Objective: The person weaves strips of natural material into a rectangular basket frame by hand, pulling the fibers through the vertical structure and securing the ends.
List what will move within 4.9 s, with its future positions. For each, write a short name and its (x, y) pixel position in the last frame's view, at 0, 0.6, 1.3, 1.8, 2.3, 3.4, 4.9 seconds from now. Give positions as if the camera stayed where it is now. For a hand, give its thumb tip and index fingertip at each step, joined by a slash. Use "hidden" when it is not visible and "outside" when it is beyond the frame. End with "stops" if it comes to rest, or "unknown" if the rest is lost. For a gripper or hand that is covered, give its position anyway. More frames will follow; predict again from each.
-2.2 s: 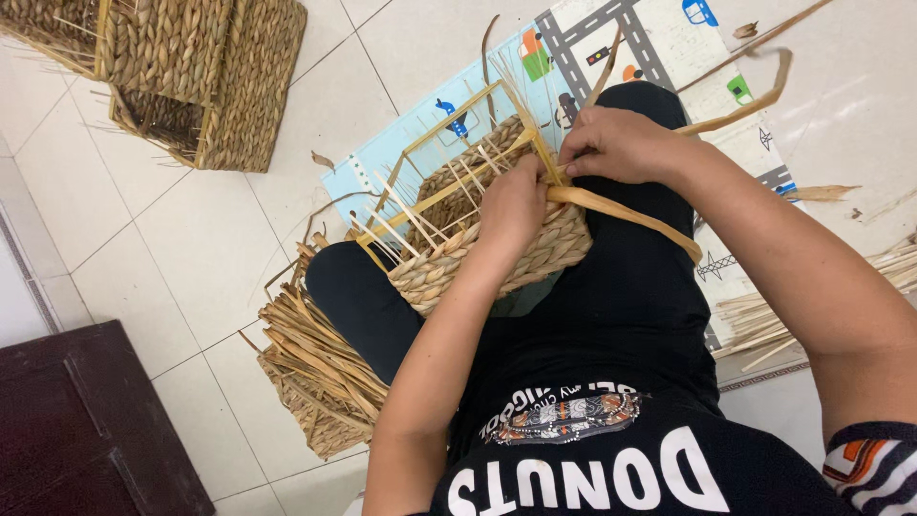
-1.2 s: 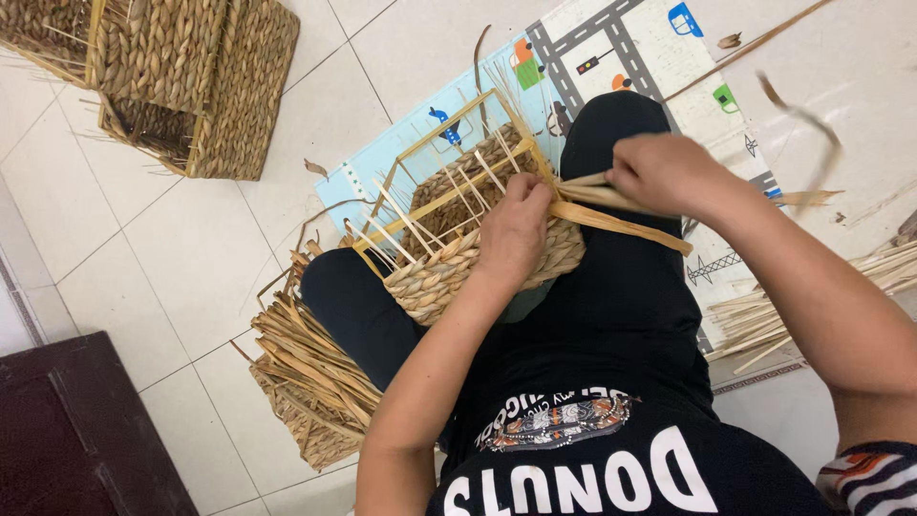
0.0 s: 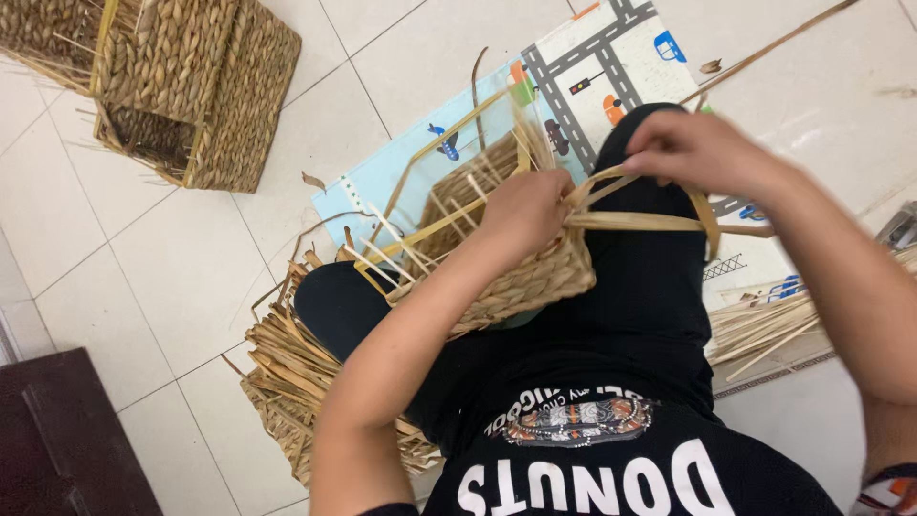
rectangular woven basket with yellow frame: (480, 229) (571, 207) (567, 199) (574, 209) (585, 201) stops
orange-brown fiber strip: (702, 208) (623, 362) (598, 307) (590, 277) (583, 190) (614, 253) (613, 202)
pale tan fiber strip: (652, 222) (638, 406) (589, 350) (589, 362) (587, 369) (700, 329) (544, 306)
left hand: (566, 203)/(567, 200) (470, 354)/(486, 332) (413, 266)/(413, 257) (434, 258)/(430, 254) (437, 270)/(432, 261) (450, 257)/(444, 255) (464, 253)/(462, 252)
right hand: (632, 161)/(641, 155) (732, 57)/(724, 61) (707, 132)/(715, 131) (595, 205)/(596, 193) (459, 232)/(456, 243) (490, 313)/(481, 292) (505, 250)/(505, 243)

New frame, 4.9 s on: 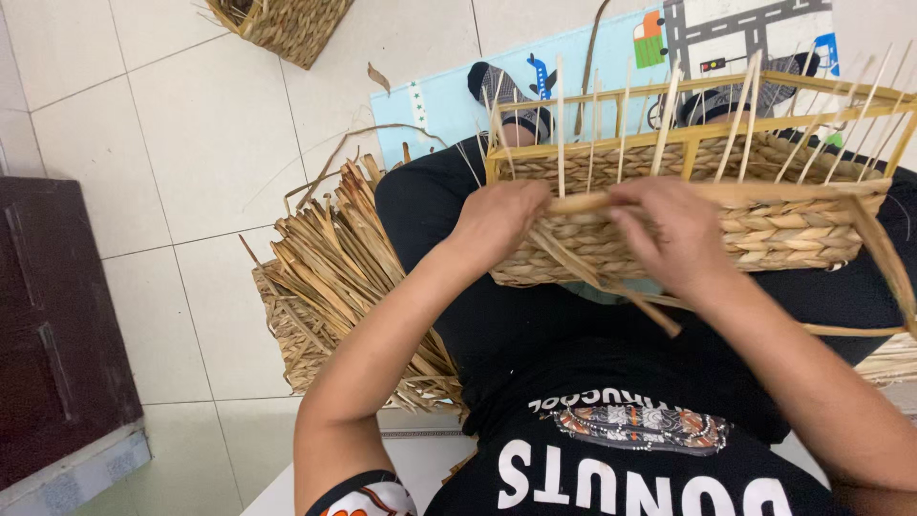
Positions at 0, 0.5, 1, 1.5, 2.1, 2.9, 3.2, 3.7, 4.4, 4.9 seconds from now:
orange-brown fiber strip: (738, 192) (572, 215) (608, 218) (813, 288) (645, 297) (755, 158) (726, 145) (752, 230) (798, 269) (878, 318)
pale tan fiber strip: (609, 284) (605, 283) (779, 233) (743, 215) (778, 191) (864, 192) (860, 220) (785, 302) (620, 248) (805, 211)
left hand: (539, 206)/(535, 205) (538, 195)/(533, 185) (556, 214)/(556, 204) (551, 209)/(551, 202) (555, 204)/(553, 200) (572, 210)/(573, 195) (567, 207)/(558, 202) (576, 197)/(580, 192) (582, 192)/(589, 183) (602, 200)/(601, 191)
right hand: (598, 214)/(598, 206) (589, 231)/(599, 224) (621, 192)/(623, 180) (568, 202)/(569, 203) (614, 201)/(619, 179) (618, 197)/(627, 188) (591, 196)/(587, 184) (618, 218)/(606, 220) (629, 226)/(645, 211) (651, 179)/(649, 160)

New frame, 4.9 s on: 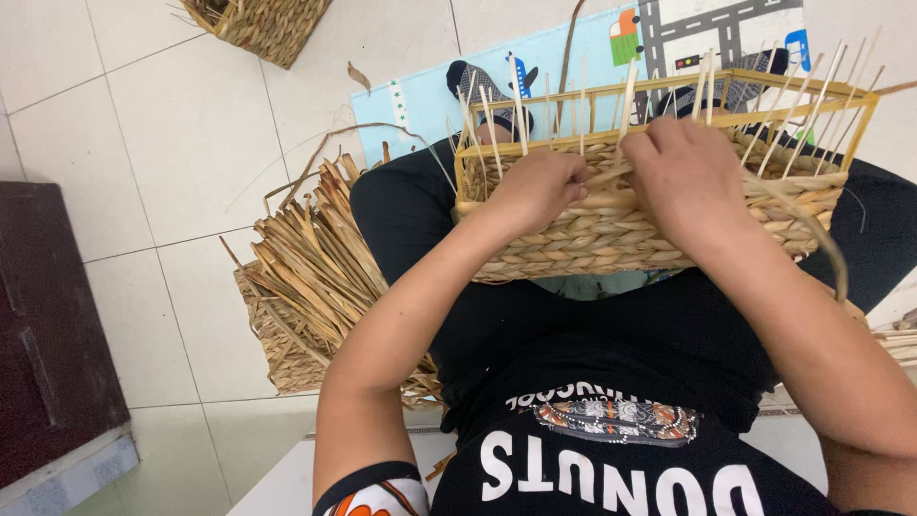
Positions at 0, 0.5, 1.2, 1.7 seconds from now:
orange-brown fiber strip: (851, 308) (805, 313) (669, 290) (625, 216)
pale tan fiber strip: (781, 205) (728, 185) (818, 233) (800, 200)
right hand: (633, 175)/(631, 157) (590, 194)/(585, 193) (624, 211)/(631, 199) (640, 232)/(661, 223)

